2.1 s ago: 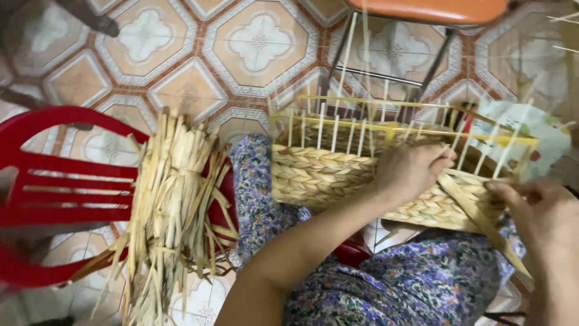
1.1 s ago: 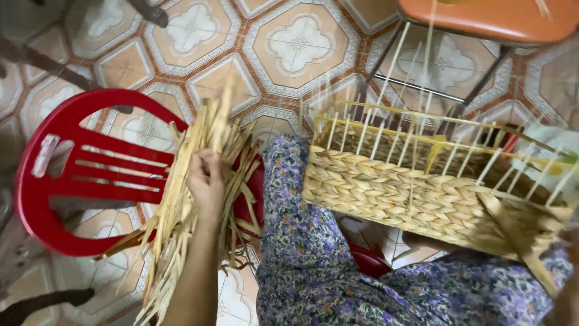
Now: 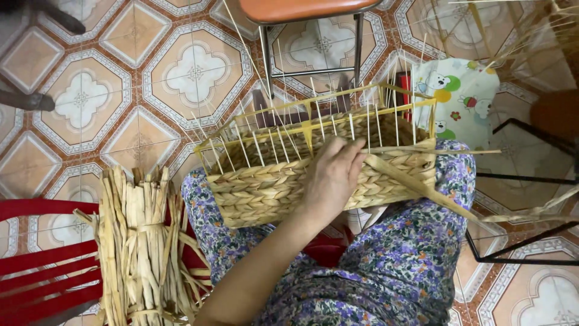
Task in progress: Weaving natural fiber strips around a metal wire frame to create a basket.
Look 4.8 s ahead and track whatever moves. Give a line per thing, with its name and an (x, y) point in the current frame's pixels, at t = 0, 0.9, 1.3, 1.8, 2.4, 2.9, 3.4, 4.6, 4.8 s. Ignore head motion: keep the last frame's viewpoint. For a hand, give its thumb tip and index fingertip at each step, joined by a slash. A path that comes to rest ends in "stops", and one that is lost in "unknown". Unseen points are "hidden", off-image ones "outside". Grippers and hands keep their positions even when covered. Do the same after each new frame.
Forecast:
long dried fiber strip: (470, 216) (465, 180) (440, 162) (448, 95) (420, 145) (420, 153) (425, 165) (510, 118) (433, 145)
left hand: (367, 159)/(364, 146) (370, 160)/(365, 161) (368, 148)/(369, 139) (377, 153)/(372, 145) (386, 150)/(391, 150) (373, 145)/(367, 125) (403, 156)/(396, 150) (391, 146)/(398, 135) (398, 149)/(404, 143)
right hand: (501, 184)/(501, 172) (376, 158)/(383, 147) (392, 188)/(400, 173) (404, 147)/(398, 134) (436, 151)/(441, 130) (442, 166)/(455, 153) (436, 162)/(436, 143) (448, 150)/(454, 115) (444, 152)/(450, 108)

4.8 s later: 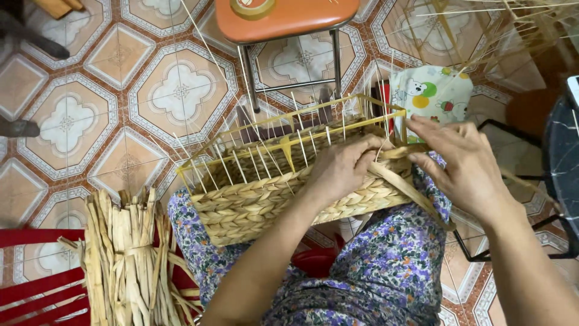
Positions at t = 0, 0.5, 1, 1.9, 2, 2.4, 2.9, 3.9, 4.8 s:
long dried fiber strip: (407, 150) (404, 159) (409, 151) (426, 99) (428, 104) (424, 110) (421, 101) (415, 146) (449, 106)
left hand: (375, 155)/(381, 149) (374, 148)/(380, 152) (360, 154)/(355, 136) (378, 148)/(376, 143) (382, 145)/(381, 144) (381, 147)/(378, 145) (378, 147)/(379, 140) (380, 144)/(380, 136) (399, 155)/(390, 150)
right hand: (417, 157)/(419, 115) (422, 161)/(425, 150) (428, 164)/(436, 152) (420, 128)/(413, 129) (429, 131)/(420, 134) (437, 144)/(437, 139) (400, 157)/(401, 151) (423, 149)/(432, 140) (412, 143)/(414, 134)

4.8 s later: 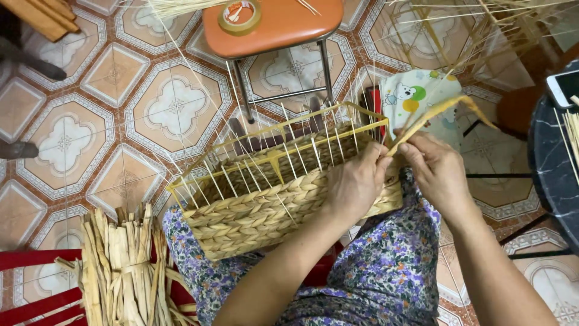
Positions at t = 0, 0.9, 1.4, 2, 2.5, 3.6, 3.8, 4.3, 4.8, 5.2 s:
woven basket with wire frame: (285, 185) (287, 183) (287, 182) (295, 178) (289, 179) (286, 180) (247, 155) (293, 208) (276, 270) (283, 268)
long dried fiber strip: (434, 110) (435, 107) (421, 137) (426, 149) (440, 148) (372, 90) (350, 70) (318, 258) outside outside
left hand: (390, 160)/(381, 155) (387, 154)/(385, 152) (384, 157)/(384, 149) (386, 155)/(385, 139) (381, 152)/(375, 126) (388, 131)/(389, 108) (306, 51)/(295, 36) (186, 243)/(171, 238) (213, 290)/(191, 277) (209, 290)/(203, 281)
right hand: (401, 147)/(402, 139) (404, 144)/(404, 137) (411, 140)/(405, 138) (453, 128)/(445, 130) (479, 125)/(463, 128) (411, 140)/(410, 127) (413, 157)/(408, 150) (415, 204)/(377, 159) (410, 247)/(412, 229) (264, 281)/(248, 268)

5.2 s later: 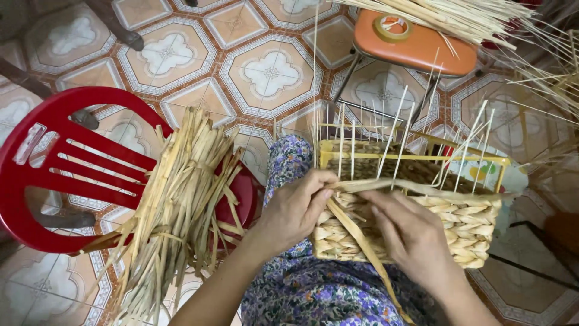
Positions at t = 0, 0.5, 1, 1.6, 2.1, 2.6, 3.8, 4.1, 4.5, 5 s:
long dried fiber strip: (366, 249) (360, 246) (366, 251) (388, 188) (419, 195) (480, 235) (459, 173) (469, 168) (414, 202) (431, 203)
left hand: (331, 192)/(329, 182) (328, 178)/(327, 172) (331, 177)/(343, 179) (353, 197)/(346, 192) (338, 191)/(340, 183) (352, 193)/(357, 191) (358, 188)/(355, 189) (373, 188)/(366, 192) (381, 192)/(384, 192) (363, 192)/(363, 177)
right hand: (372, 211)/(363, 195) (392, 194)/(385, 199) (401, 214)/(409, 190) (409, 195)/(403, 180) (369, 188)/(365, 168) (375, 217)/(375, 189) (405, 186)/(402, 178) (438, 202)/(408, 201) (425, 216)/(433, 191) (470, 225)/(478, 213)

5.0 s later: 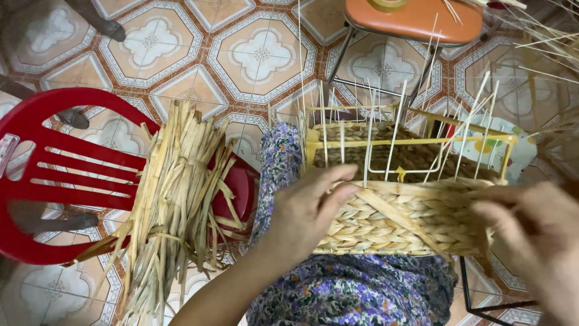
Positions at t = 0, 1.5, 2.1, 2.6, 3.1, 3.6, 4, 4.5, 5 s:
woven basket with wire frame: (401, 188) (404, 192) (405, 191) (402, 195) (400, 184) (399, 175) (398, 179) stops
long dried fiber strip: (425, 192) (416, 234) (416, 230) (437, 207) (415, 246) (410, 197) (400, 207) (399, 181) (410, 182)
left hand: (354, 186)/(353, 171) (384, 187)/(385, 185) (364, 187)/(368, 170) (398, 220)/(390, 195) (385, 231)/(386, 217) (389, 215)/(382, 199) (384, 218)/(378, 202) (383, 200)/(379, 174) (410, 208)/(415, 183)
right hand: (468, 210)/(475, 198) (440, 203)/(434, 177) (435, 231)/(448, 211) (523, 215)/(523, 205) (429, 213)/(420, 199) (392, 144)/(372, 143) (400, 195)/(393, 195) (412, 187)/(401, 187) (427, 189)/(416, 188)

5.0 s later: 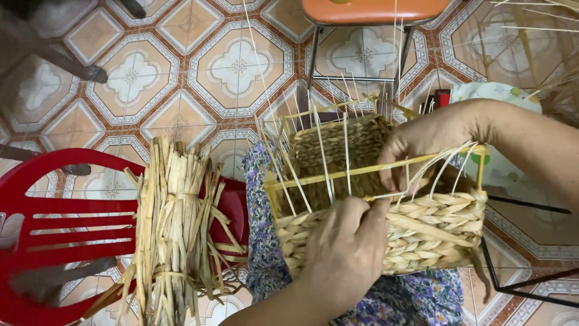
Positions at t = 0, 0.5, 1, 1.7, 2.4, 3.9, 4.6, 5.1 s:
woven basket with wire frame: (375, 196) (380, 204) (371, 209) (373, 208) (373, 204) stops
long dried fiber strip: (385, 197) (428, 207) (398, 193) (479, 235) (491, 232) (401, 224) (431, 250) (416, 226)
left hand: (385, 230)/(385, 203) (408, 229)/(408, 213) (368, 232)/(362, 208) (355, 244)/(358, 222) (357, 231)/(394, 215) (372, 207)/(377, 193) (387, 200)/(397, 194) (387, 200)/(388, 197)
right hand: (405, 199)/(396, 197) (390, 186)/(374, 198) (541, 58)/(519, 61) (453, 223)/(439, 208) (504, 300)/(472, 267) (419, 204)/(416, 202) (496, 200)/(501, 187) (439, 247)/(440, 220)

